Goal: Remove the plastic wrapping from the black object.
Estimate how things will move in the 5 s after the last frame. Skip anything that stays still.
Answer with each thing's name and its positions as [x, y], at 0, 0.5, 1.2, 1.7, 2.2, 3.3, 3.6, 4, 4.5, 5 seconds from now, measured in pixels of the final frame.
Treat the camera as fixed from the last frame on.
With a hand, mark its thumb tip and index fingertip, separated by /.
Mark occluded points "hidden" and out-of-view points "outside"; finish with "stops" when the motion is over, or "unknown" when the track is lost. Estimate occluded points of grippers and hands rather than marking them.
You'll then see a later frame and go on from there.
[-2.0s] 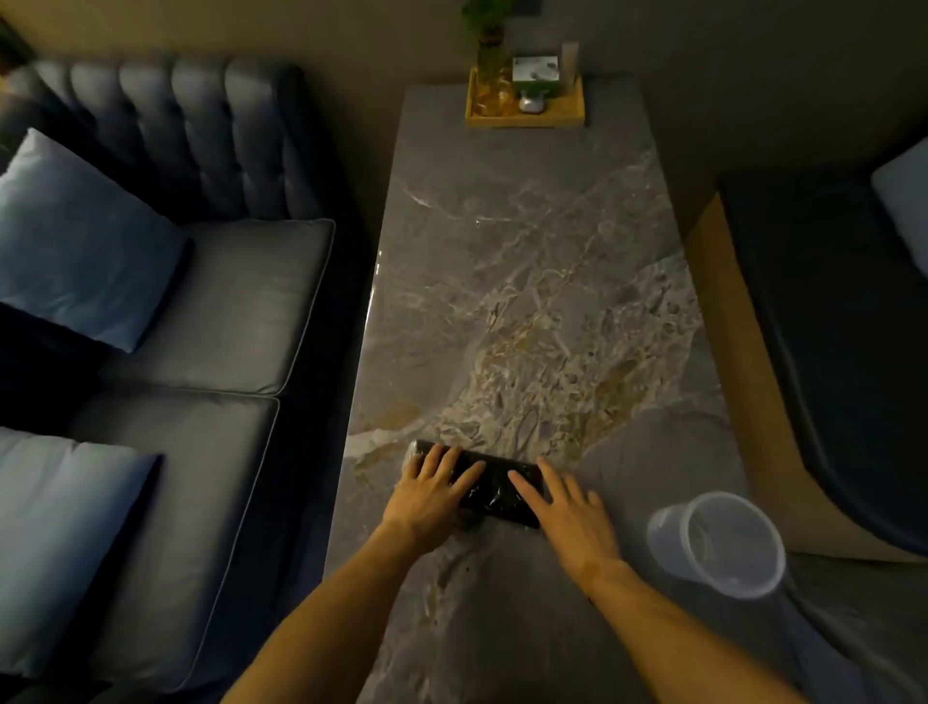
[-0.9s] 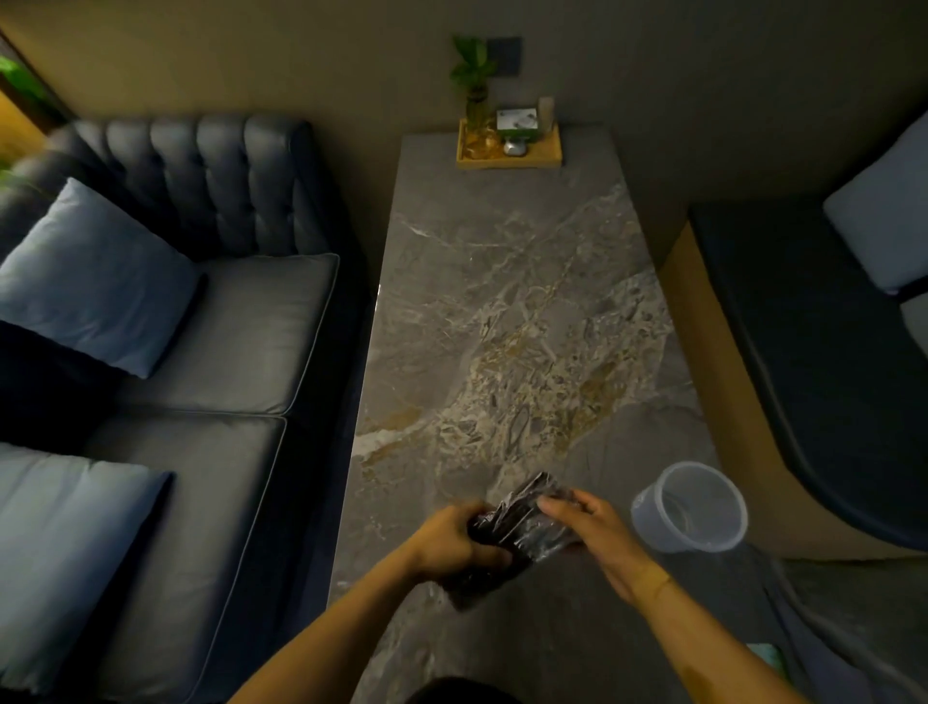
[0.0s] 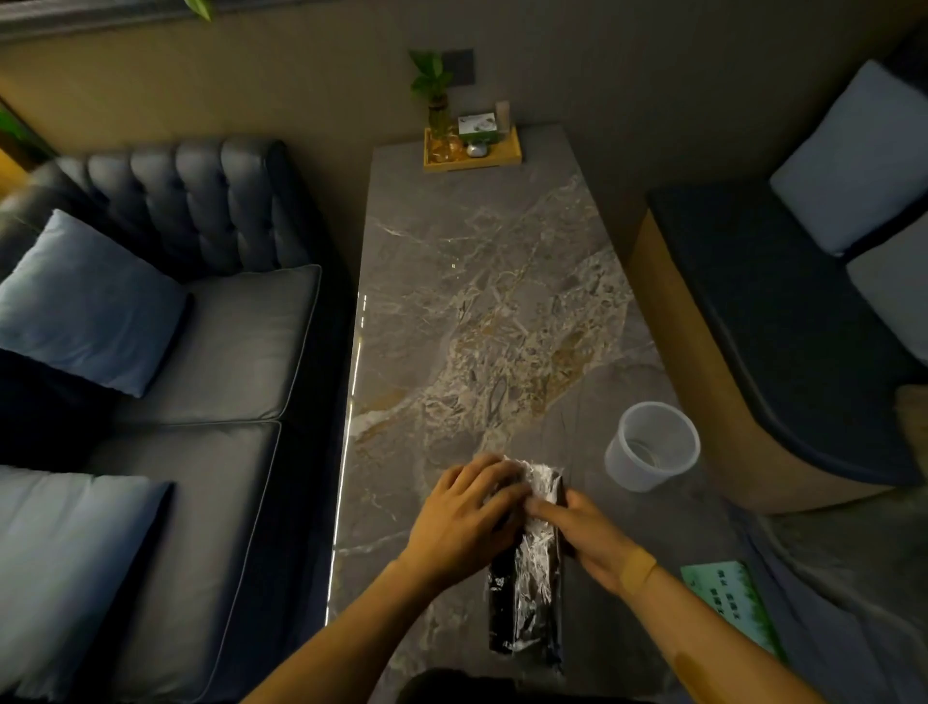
bundle of black straws: [522, 566] [540, 573] [536, 567] [503, 546] [503, 538] [487, 489] [496, 474] [517, 468] [524, 462] [513, 462]
clear plastic wrapping: [532, 562] [547, 570] [548, 564] [510, 540] [511, 533] [500, 492] [514, 475] [531, 476] [529, 472] [520, 472]
left hand: [522, 512]/[527, 480] [511, 452]/[510, 456] [509, 468]/[510, 467] [502, 478]/[501, 474] [513, 477]/[514, 466] [484, 429]/[486, 432] [487, 422]/[476, 397] [523, 451]/[524, 427] [500, 440]/[505, 433] [463, 423]/[470, 421]
right hand: [517, 503]/[510, 485] [516, 540]/[509, 501] [513, 541]/[508, 499] [501, 490]/[521, 463] [518, 465]/[516, 454] [537, 431]/[531, 429] [530, 434]/[531, 436] [514, 434]/[521, 437] [533, 429]/[538, 436] [570, 420]/[585, 419]

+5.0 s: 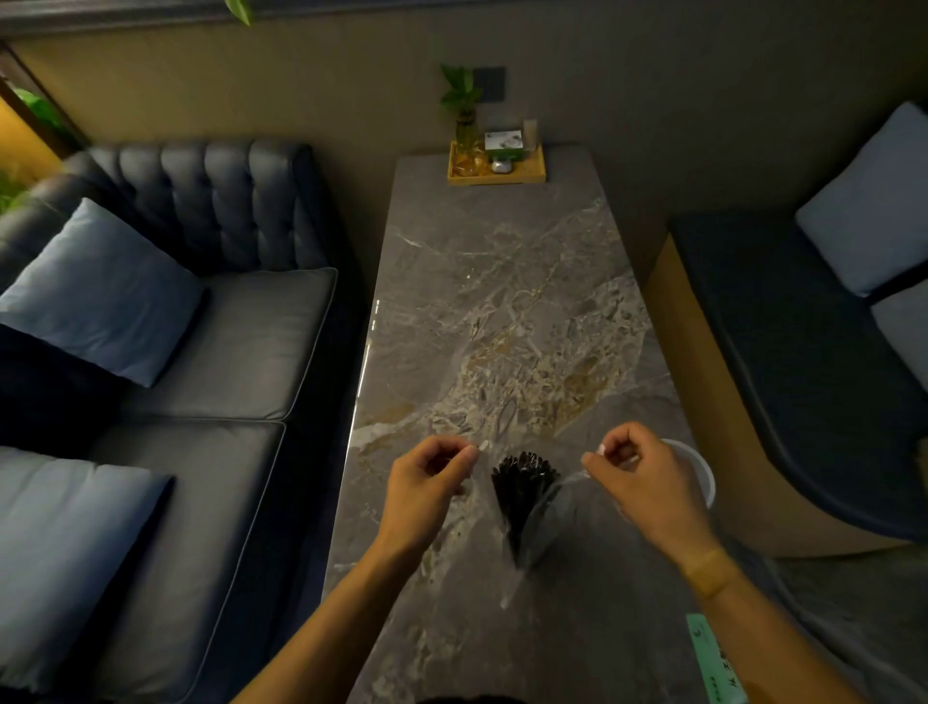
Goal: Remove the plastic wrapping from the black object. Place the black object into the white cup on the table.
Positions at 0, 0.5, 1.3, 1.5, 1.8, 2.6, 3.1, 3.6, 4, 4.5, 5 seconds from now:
bundle of black straws: [522, 496] [518, 489] [525, 482] [527, 483] [512, 474] [518, 447] [536, 445] [562, 430] [599, 439] [624, 443] [675, 477]
clear plastic wrapping: [528, 508] [519, 507] [505, 480] [504, 478] [495, 460] [557, 449] [593, 447] [618, 428] [636, 414] [659, 396] [702, 385]
left hand: [472, 451]/[480, 451] [482, 443]/[488, 441] [453, 542]/[456, 546] [440, 526]/[445, 533] [409, 490]/[407, 496] [442, 420]/[439, 409] [482, 400]/[479, 387] [543, 361]/[548, 350] [580, 339]/[587, 329] [658, 304]/[659, 289] [768, 282]/[789, 268]
right hand: [584, 457]/[600, 458] [526, 498]/[536, 481] [533, 441]/[537, 440] [543, 423]/[548, 423] [585, 411]/[588, 399] [699, 438]/[695, 424] [721, 447]/[717, 433] [735, 452]/[729, 438] [732, 457]/[726, 444] [734, 462]/[734, 451] [745, 469]/[745, 459]

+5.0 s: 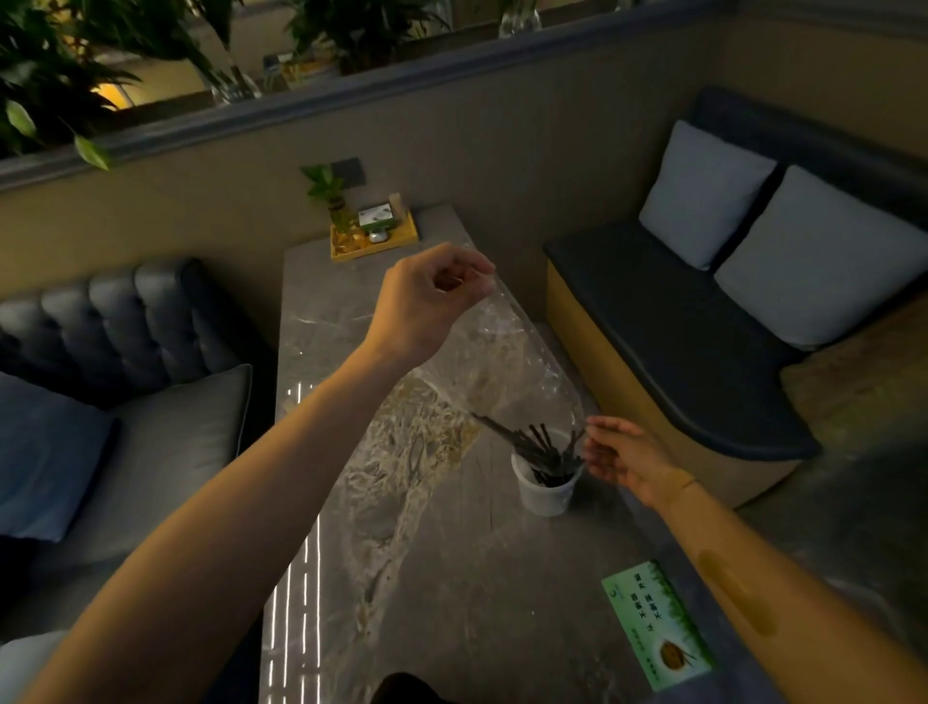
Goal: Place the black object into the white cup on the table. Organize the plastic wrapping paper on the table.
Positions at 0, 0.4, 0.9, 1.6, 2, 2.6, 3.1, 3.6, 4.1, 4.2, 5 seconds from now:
clear plastic wrapping: [500, 372] [483, 368] [376, 377] [330, 607] [373, 651] stops
left hand: [490, 283]/[492, 270] [463, 271]/[463, 258] [277, 294]/[269, 284] [217, 606]/[220, 602] [268, 649]/[265, 645] [267, 622]/[263, 612] [430, 566]/[424, 542] [549, 517]/[500, 444] [573, 484]/[521, 420] [573, 482]/[522, 420] [562, 433]/[551, 403]
right hand: [587, 432]/[585, 424] [576, 424]/[573, 414] [515, 398]/[513, 390] [420, 495]/[422, 490] [455, 563]/[452, 554] [463, 566]/[466, 548] [594, 562]/[600, 551] [599, 514]/[604, 437] [549, 496]/[540, 425] [546, 494]/[535, 428] [528, 450]/[524, 423]

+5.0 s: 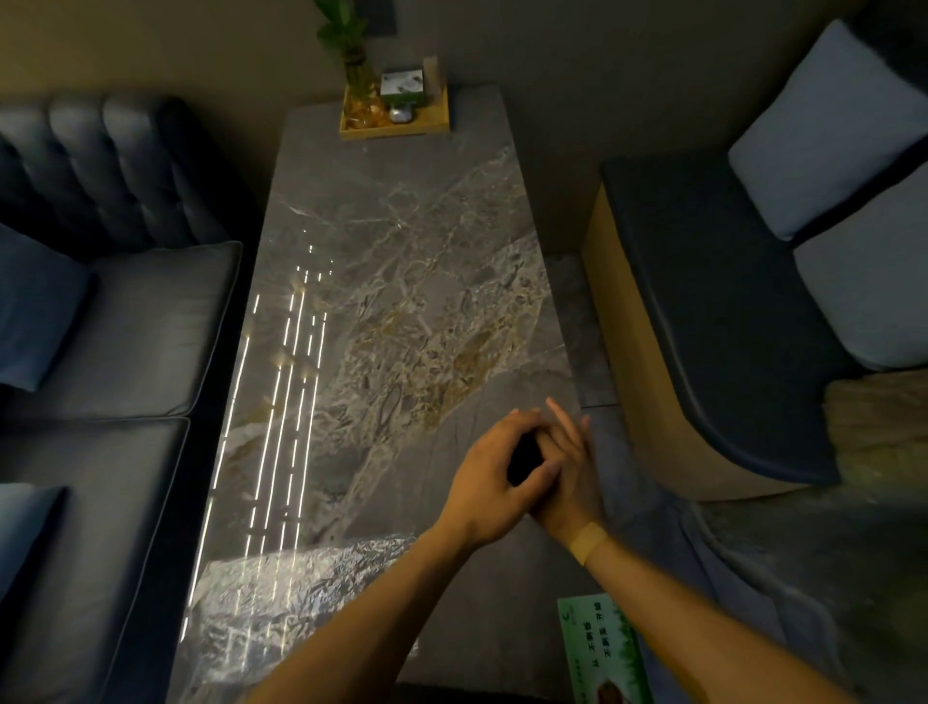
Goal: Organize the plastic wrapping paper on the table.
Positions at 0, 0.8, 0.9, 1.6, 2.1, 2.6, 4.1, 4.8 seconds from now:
bundle of black straws: [525, 459] [508, 462] [506, 460] [511, 469] [516, 468] [512, 462] [518, 467] [518, 467]
left hand: [556, 461]/[553, 418] [541, 473]/[509, 409] [538, 470]/[512, 410] [532, 509]/[479, 421] [506, 492]/[488, 426] [511, 492]/[492, 422] [318, 675]/[314, 623] [206, 609]/[218, 542]
right hand: [511, 456]/[515, 417] [498, 464]/[505, 428] [500, 466]/[509, 428] [495, 506]/[521, 422] [502, 493]/[513, 427] [502, 487]/[514, 424] [492, 617]/[492, 582] [365, 572]/[392, 508]

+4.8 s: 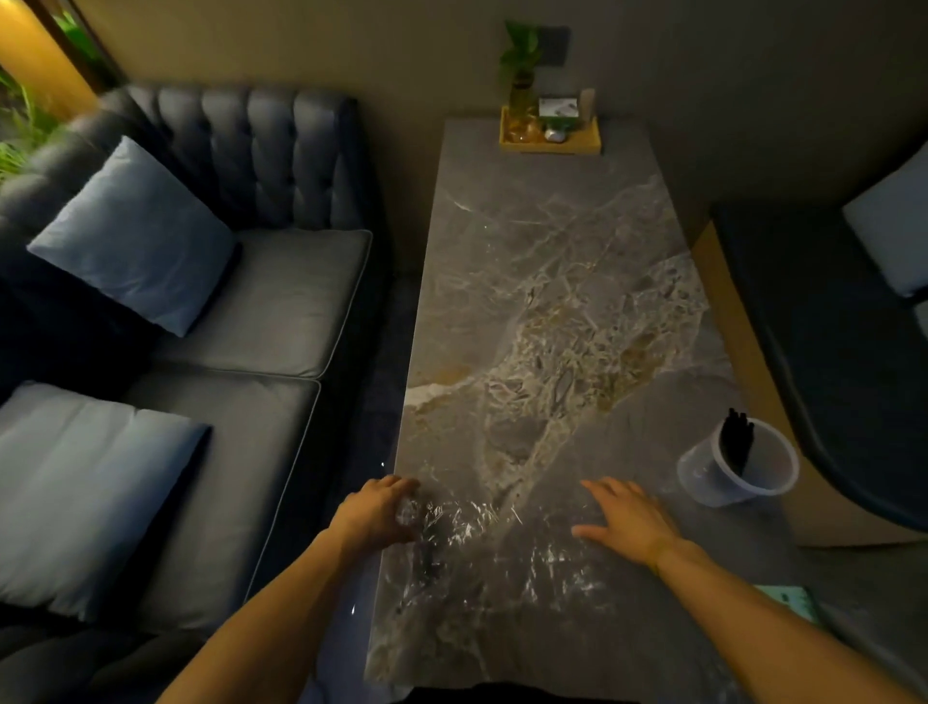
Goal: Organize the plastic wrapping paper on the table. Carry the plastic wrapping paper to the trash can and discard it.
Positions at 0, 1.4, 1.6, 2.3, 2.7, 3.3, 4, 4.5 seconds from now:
clear plastic wrapping: [508, 557] [569, 586] [586, 595] outside outside outside outside hidden
left hand: [419, 538]/[418, 482] [486, 545]/[490, 535] [542, 555]/[537, 554] outside outside outside outside outside
right hand: [573, 526]/[586, 475] [637, 526]/[635, 521] [643, 535]/[644, 529] outside outside outside unknown

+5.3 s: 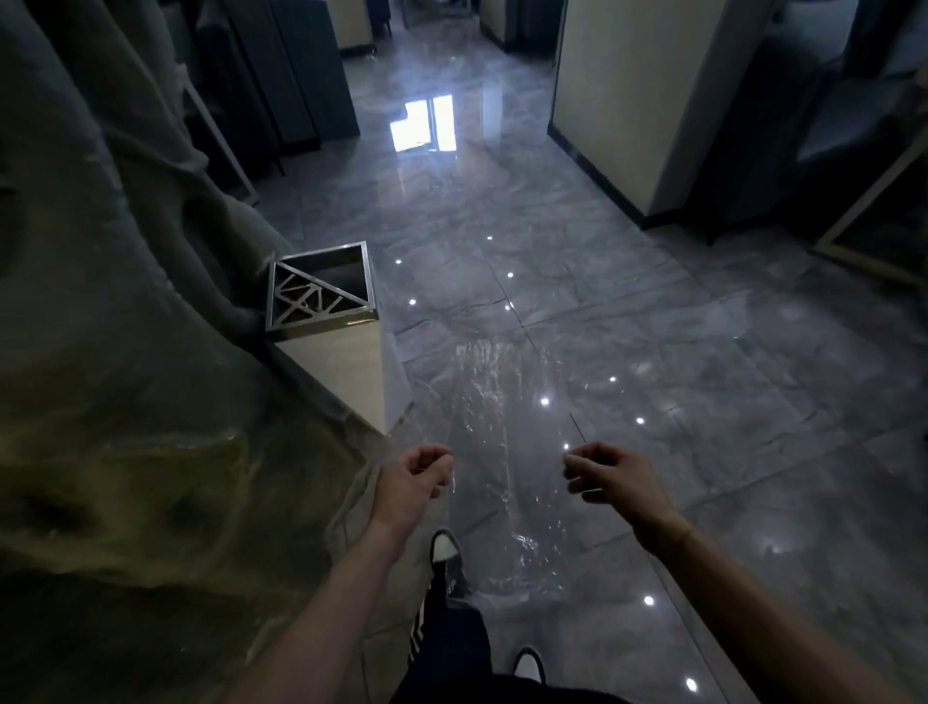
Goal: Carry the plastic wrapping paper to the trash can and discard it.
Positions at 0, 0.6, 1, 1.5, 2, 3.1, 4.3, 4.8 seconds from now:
clear plastic wrapping: [508, 473] [464, 321] [476, 265] [508, 191] [442, 178] [345, 208] [348, 225] [350, 231]
left hand: [448, 458]/[450, 449] [420, 312]/[421, 308] [438, 258]/[440, 255] [470, 197]/[472, 196] [410, 194]/[411, 190] [333, 229]/[326, 232] [357, 262]/[353, 257] [366, 232]/[348, 240]
right hand: [566, 454]/[563, 458] [511, 306]/[510, 310] [519, 250]/[517, 254] [542, 174]/[541, 180] [464, 160]/[464, 163] [333, 186]/[337, 188] [337, 194]/[332, 201] [340, 221]/[341, 227]

